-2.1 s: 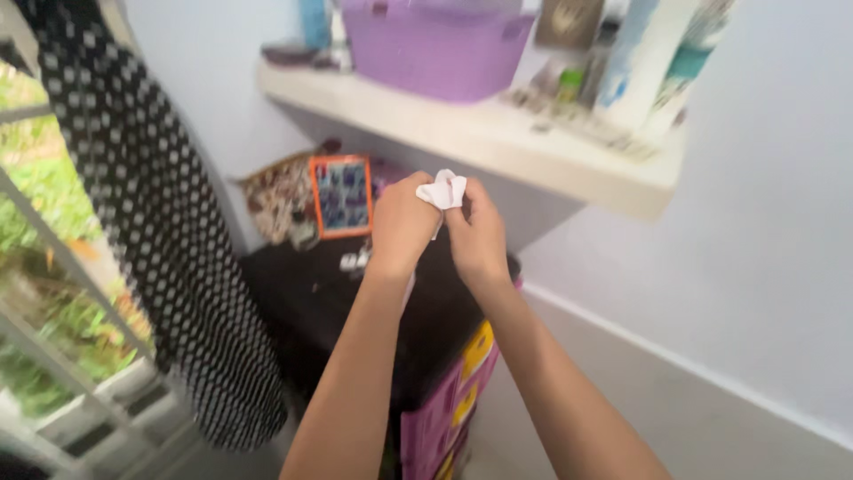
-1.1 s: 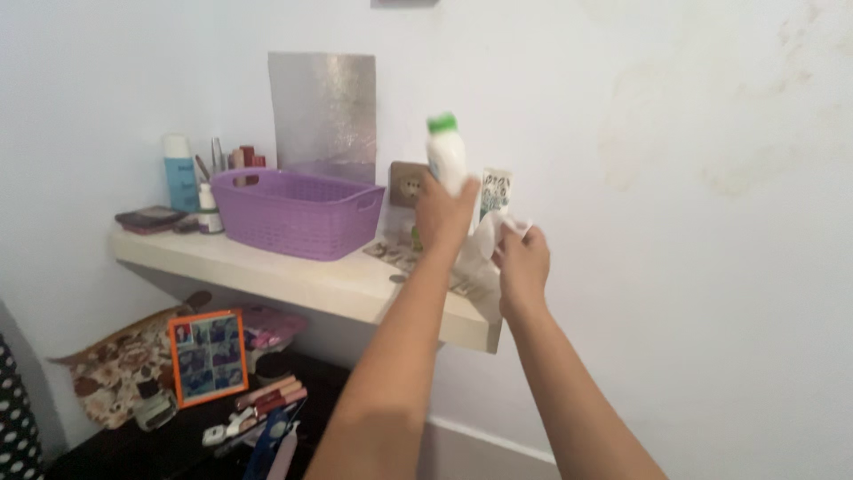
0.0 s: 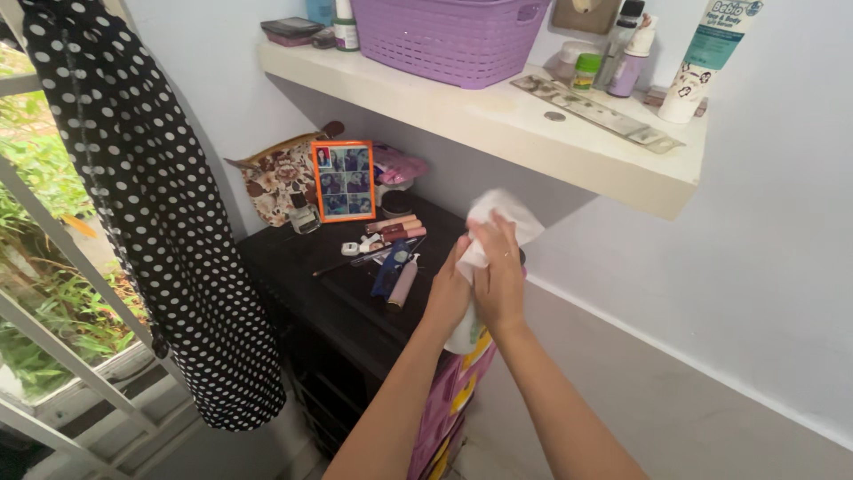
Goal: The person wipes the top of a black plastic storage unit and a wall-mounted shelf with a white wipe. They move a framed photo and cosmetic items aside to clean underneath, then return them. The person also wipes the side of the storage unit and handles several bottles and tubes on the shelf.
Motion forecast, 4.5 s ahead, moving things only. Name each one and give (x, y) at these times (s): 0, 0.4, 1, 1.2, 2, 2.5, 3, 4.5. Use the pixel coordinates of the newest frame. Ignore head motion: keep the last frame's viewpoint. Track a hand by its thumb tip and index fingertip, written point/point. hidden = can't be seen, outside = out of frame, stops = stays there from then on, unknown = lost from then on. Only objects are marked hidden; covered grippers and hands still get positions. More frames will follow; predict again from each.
white wipe: (501, 224) (504, 233) (511, 264) (502, 273) (511, 294) (528, 270) (519, 170) (486, 246)
white bottle with green cap: (467, 293) (482, 291) (477, 268) (459, 255) (475, 208) (479, 207) (482, 199) (482, 199)
white and teal tube: (706, 56) (706, 56) (706, 56) (706, 56) (706, 56) (706, 56) (706, 56) (463, 235)
left hand: (468, 255)/(467, 240) (487, 263)/(489, 249) (482, 251)/(476, 236) (465, 237)/(454, 220) (493, 212)/(453, 182) (493, 219)/(462, 180) (477, 82)/(474, 67) (446, 229)/(462, 231)
right hand: (483, 260)/(473, 226) (500, 262)/(499, 220) (507, 256)/(486, 258) (500, 285)/(485, 273) (519, 291)/(498, 284) (531, 261)/(517, 262) (531, 155)/(505, 170) (463, 252)/(464, 249)

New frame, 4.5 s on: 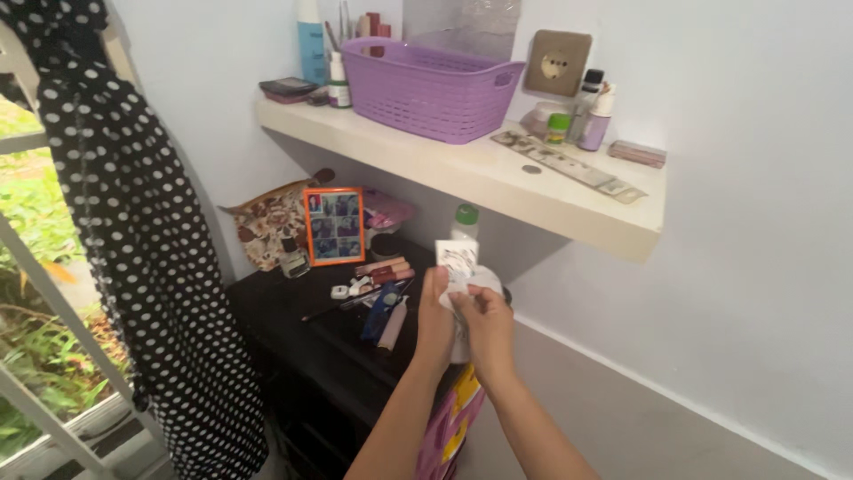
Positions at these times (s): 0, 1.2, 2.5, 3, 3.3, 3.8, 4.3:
white wipe: (480, 288) (467, 338) (594, 258) (659, 183) (639, 184) (561, 168) (458, 313)
white and teal tube: (457, 277) (425, 289) (434, 291) stops
long flat patterned strip: (568, 165) (568, 165) (538, 158) (542, 147) (536, 126) (515, 59) (406, 291)
left hand: (440, 271)/(456, 273) (421, 279)/(415, 270) (632, 206)/(643, 173) (622, 148)/(626, 138) (570, 105)/(570, 81) (485, 52)/(473, 42) (379, 283)/(378, 265)
right hand: (457, 294)/(458, 291) (478, 332)/(474, 322) (627, 228)/(619, 236) (690, 146)/(676, 155) (672, 156)/(657, 163) (593, 136)/(579, 139) (467, 290)/(459, 283)

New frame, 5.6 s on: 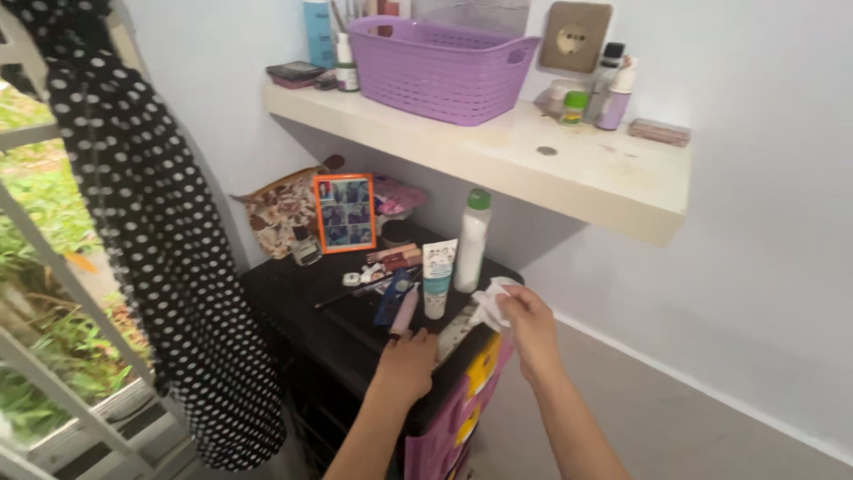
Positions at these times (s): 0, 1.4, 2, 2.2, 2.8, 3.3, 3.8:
white wipe: (490, 305) (651, 115) (601, 134) (519, 214) (481, 291) (502, 291) (497, 279)
small lilac pump bottle: hidden hidden (572, 118) (496, 213) (465, 268) (477, 270) (471, 260)
left hand: (426, 365)/(431, 352) (620, 73)/(624, 65) (586, 109)/(567, 85) (506, 211)/(494, 195) (475, 259)/(463, 255) (466, 246)/(474, 240) (458, 242)/(471, 225)
right hand: (503, 299)/(498, 294) (674, 88)/(668, 88) (567, 140)/(574, 124) (483, 229)/(510, 199) (490, 283)/(484, 283) (489, 302)/(488, 280) (493, 290)/(490, 270)

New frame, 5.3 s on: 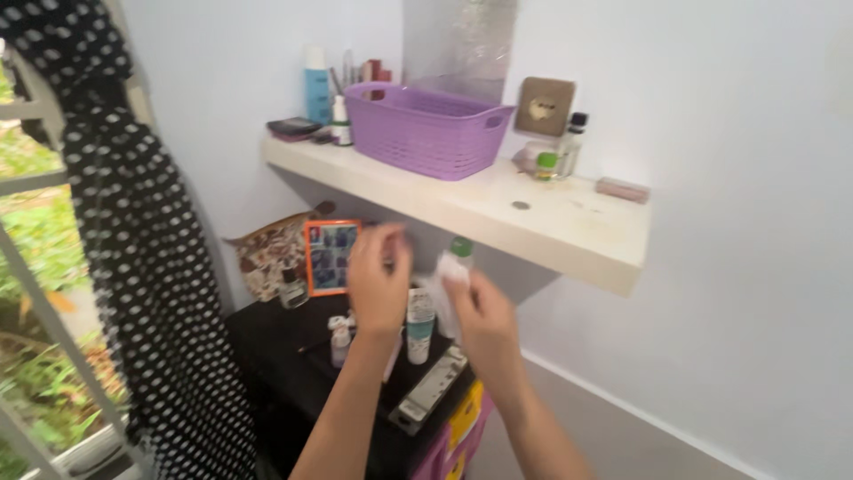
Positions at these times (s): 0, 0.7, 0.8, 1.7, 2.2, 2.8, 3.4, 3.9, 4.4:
white wipe: (450, 288) (637, 179) (640, 175) (464, 321) (550, 401) (579, 434) (617, 418) (584, 381) (566, 368)
clear bottle with black cap: (570, 145) (575, 153) (576, 153) (437, 303) (530, 389) (558, 419) (591, 428) (574, 400) (544, 390)
left hand: (400, 246)/(397, 234) (580, 146)/(563, 122) (580, 152)/(563, 122) (456, 315)/(442, 279) (531, 409)/(537, 375) (552, 428)/(565, 408) (591, 419)/(589, 375) (554, 421)/(579, 393) (546, 411)/(540, 365)
right hand: (460, 286)/(452, 289) (649, 158)/(642, 173) (652, 157)/(643, 169) (470, 316)/(461, 308) (568, 389)/(548, 383) (580, 437)/(573, 409) (613, 414)/(599, 405) (599, 391)/(587, 372) (574, 366)/(567, 350)

